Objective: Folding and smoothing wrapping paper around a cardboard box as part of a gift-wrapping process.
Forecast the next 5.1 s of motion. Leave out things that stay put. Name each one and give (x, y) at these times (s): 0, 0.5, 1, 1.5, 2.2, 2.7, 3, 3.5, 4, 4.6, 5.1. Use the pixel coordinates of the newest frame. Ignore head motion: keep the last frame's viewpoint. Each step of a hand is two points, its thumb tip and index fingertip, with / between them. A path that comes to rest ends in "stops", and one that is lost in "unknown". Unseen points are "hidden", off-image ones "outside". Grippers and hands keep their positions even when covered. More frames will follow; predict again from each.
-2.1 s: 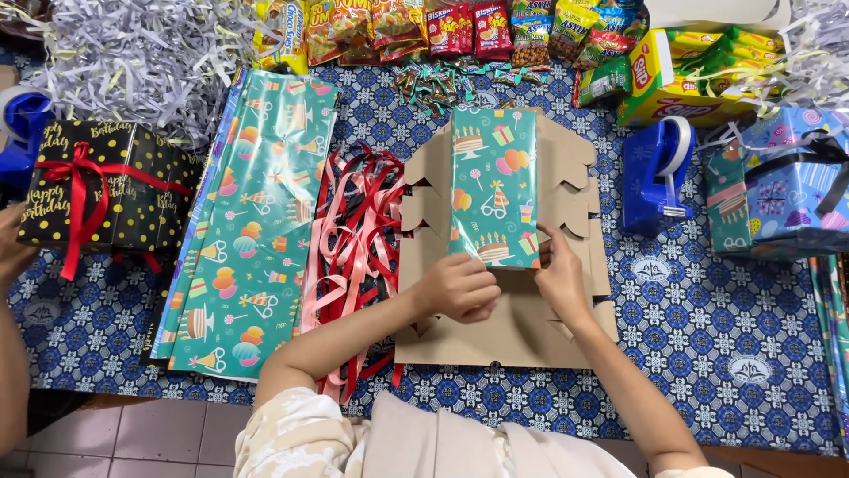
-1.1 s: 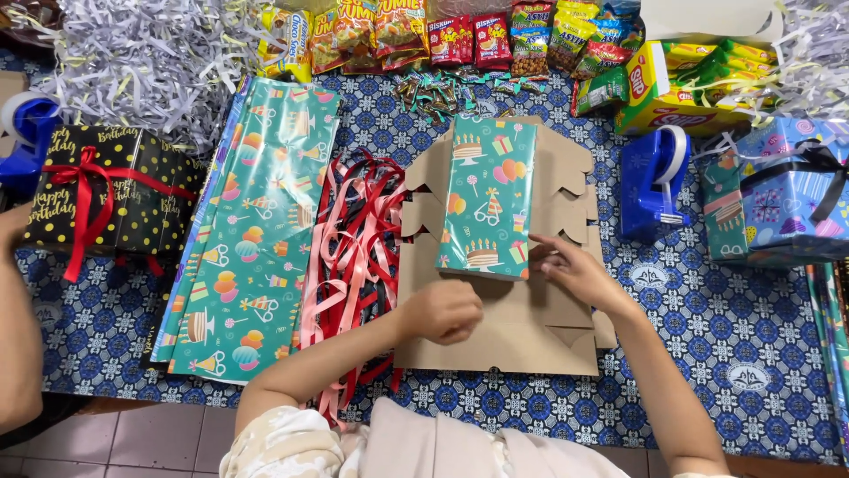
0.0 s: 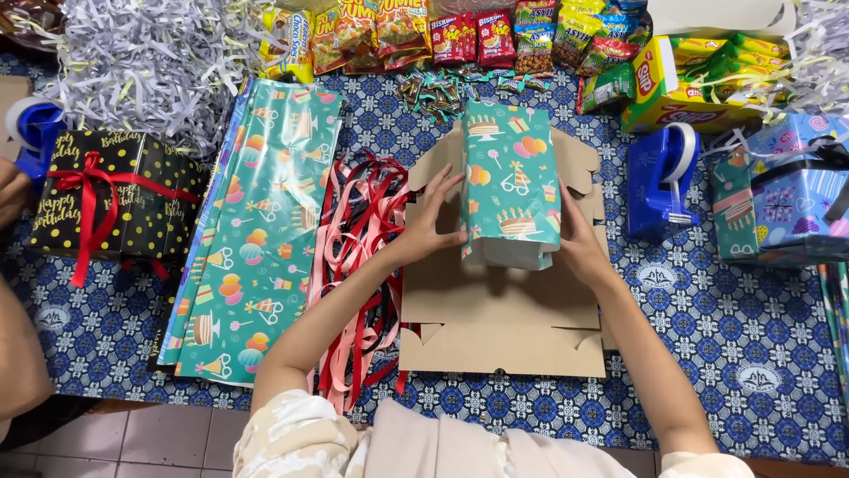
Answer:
left hand: (475, 238)/(464, 171) (483, 224)/(452, 151) (492, 209)/(449, 144) (488, 203)/(450, 140) (489, 208)/(451, 145) (496, 212)/(456, 141) (495, 208)/(453, 143) (498, 211)/(452, 149) (499, 218)/(453, 157) (502, 219)/(452, 160) (502, 219)/(454, 166)
right hand: (539, 232)/(561, 176) (523, 242)/(540, 175) (524, 223)/(546, 162) (504, 217)/(549, 153) (495, 200)/(544, 145) (501, 205)/(545, 147) (538, 215)/(549, 154) (551, 231)/(535, 238) (529, 223)/(518, 228) (487, 267)/(508, 243) (507, 253)/(487, 245)

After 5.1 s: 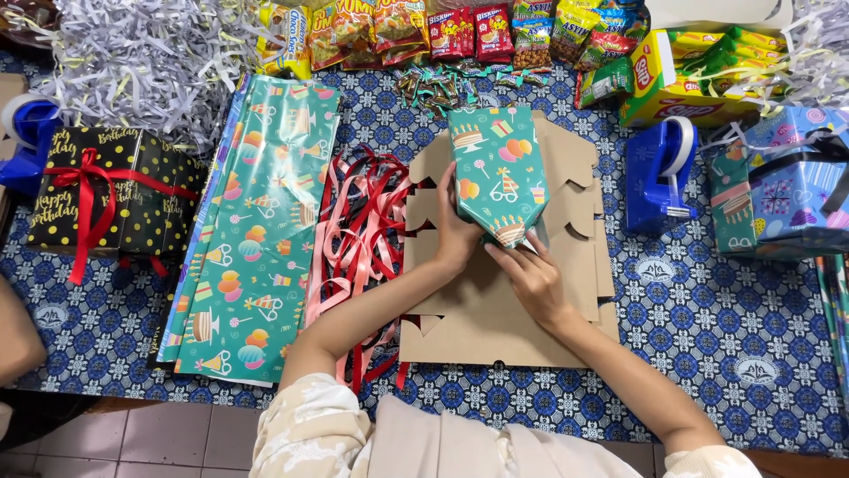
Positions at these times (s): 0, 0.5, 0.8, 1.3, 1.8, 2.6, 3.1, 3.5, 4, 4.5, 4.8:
right hand: (506, 253)/(487, 245) (502, 272)/(497, 275) (510, 265)/(498, 258) (507, 286)/(502, 284) (491, 260)/(516, 262) (572, 243)/(569, 229) (549, 247)/(538, 246) (537, 236)/(539, 259) (529, 236)/(518, 242) (525, 249)/(542, 234) (518, 244)/(507, 249)

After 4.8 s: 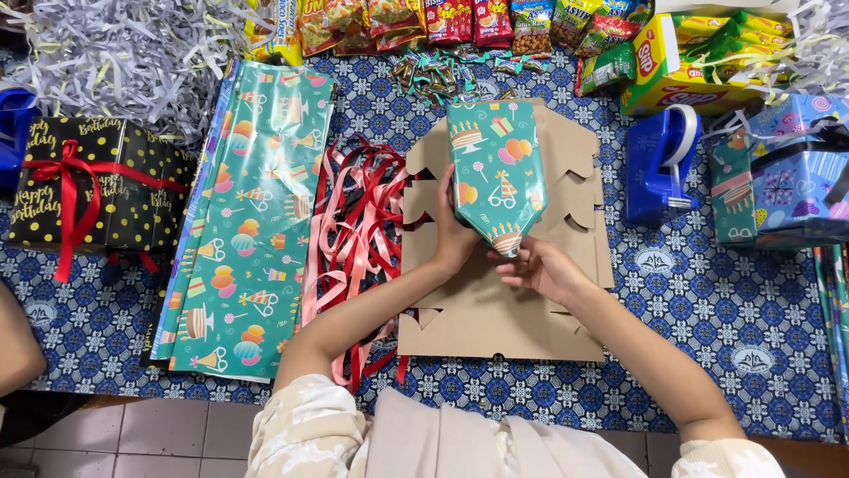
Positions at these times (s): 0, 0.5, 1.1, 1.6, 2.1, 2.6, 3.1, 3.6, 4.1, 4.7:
left hand: (501, 218)/(452, 167) (494, 217)/(449, 164) (466, 246)/(448, 246) (470, 266)/(472, 251) (464, 277)/(477, 261) (469, 281)/(478, 260) (462, 271)/(467, 247) (464, 275)/(469, 263) stops
right hand: (516, 237)/(505, 242) (508, 244)/(496, 249) (503, 239)/(493, 251) (507, 259)/(520, 259) (506, 284)/(501, 256) (502, 285)/(497, 255) (505, 280)/(492, 261) (507, 278)/(497, 265) (504, 278)/(498, 259) (503, 281)/(499, 258)

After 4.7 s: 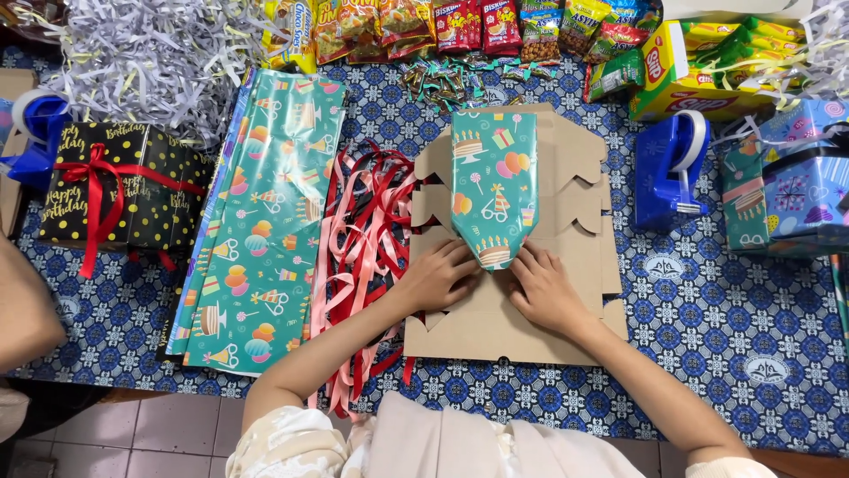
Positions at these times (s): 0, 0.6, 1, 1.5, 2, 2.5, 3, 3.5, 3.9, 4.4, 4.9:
left hand: (474, 283)/(475, 267) (473, 285)/(474, 256) (479, 263)/(465, 248) (488, 261)/(470, 257) (498, 258)/(481, 257) (492, 256)/(480, 255) (488, 260)/(474, 257) (469, 260)/(464, 248) (480, 264)/(466, 251) (487, 262)/(471, 252) (476, 257)/(464, 248)
right hand: (510, 286)/(507, 263) (508, 284)/(503, 265) (507, 278)/(506, 266) (509, 277)/(502, 264) (508, 276)/(502, 263) (514, 274)/(502, 263) (514, 271)/(503, 260) (511, 271)/(499, 261) (506, 269)/(501, 257) (509, 260)/(503, 252) (521, 259)/(511, 248)

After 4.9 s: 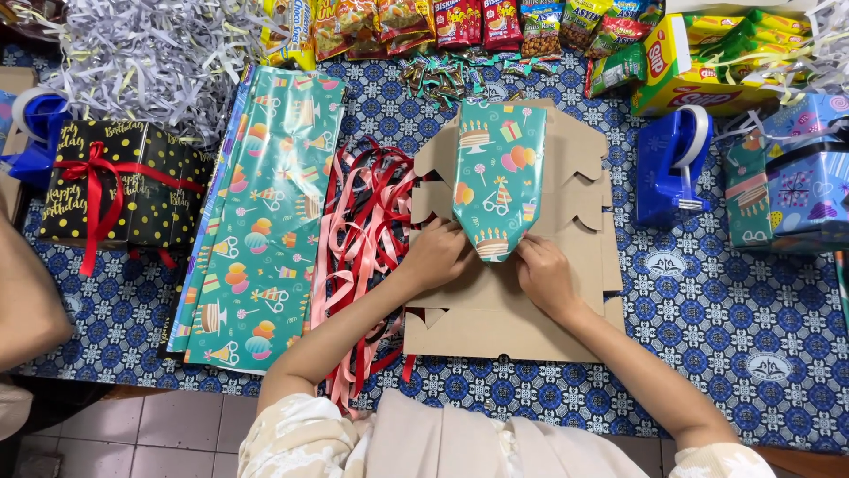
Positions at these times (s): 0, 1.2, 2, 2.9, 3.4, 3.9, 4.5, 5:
left hand: (477, 253)/(465, 243) (471, 278)/(477, 261) (470, 282)/(483, 267) (469, 281)/(483, 267) (469, 281)/(484, 267) (455, 270)/(459, 256) (457, 260)/(465, 234) (451, 235)/(442, 213)
right hand: (522, 254)/(512, 243) (519, 265)/(503, 261) (539, 265)/(514, 243) (534, 262)/(517, 243) (521, 259)/(504, 258) (506, 273)/(490, 263) (494, 285)/(484, 266) (494, 283)/(486, 267)

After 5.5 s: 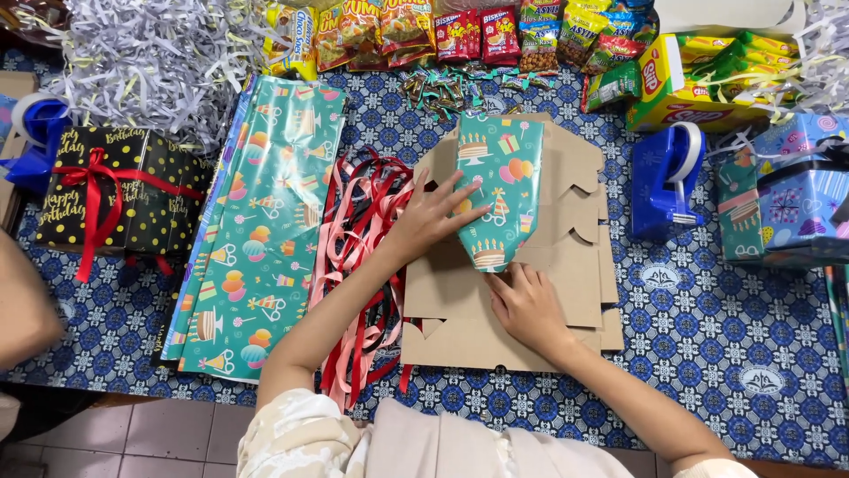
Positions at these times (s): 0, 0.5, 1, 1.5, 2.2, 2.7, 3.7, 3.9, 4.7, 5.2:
left hand: (461, 216)/(490, 208) (458, 225)/(481, 193) (447, 243)/(445, 224) (456, 257)/(467, 244) (458, 267)/(469, 259) (463, 262)/(466, 245) (473, 282)/(474, 270) (473, 281)/(472, 265) (474, 281)/(473, 270) (479, 287)/(482, 275)
right hand: (492, 291)/(488, 275) (493, 293)/(488, 278) (492, 293)/(487, 278) (493, 290)/(490, 278) (495, 291)/(487, 275) (496, 293)/(487, 275) (495, 293)/(489, 277) (496, 292)/(494, 274) (513, 286)/(508, 267) (541, 254)/(536, 249)

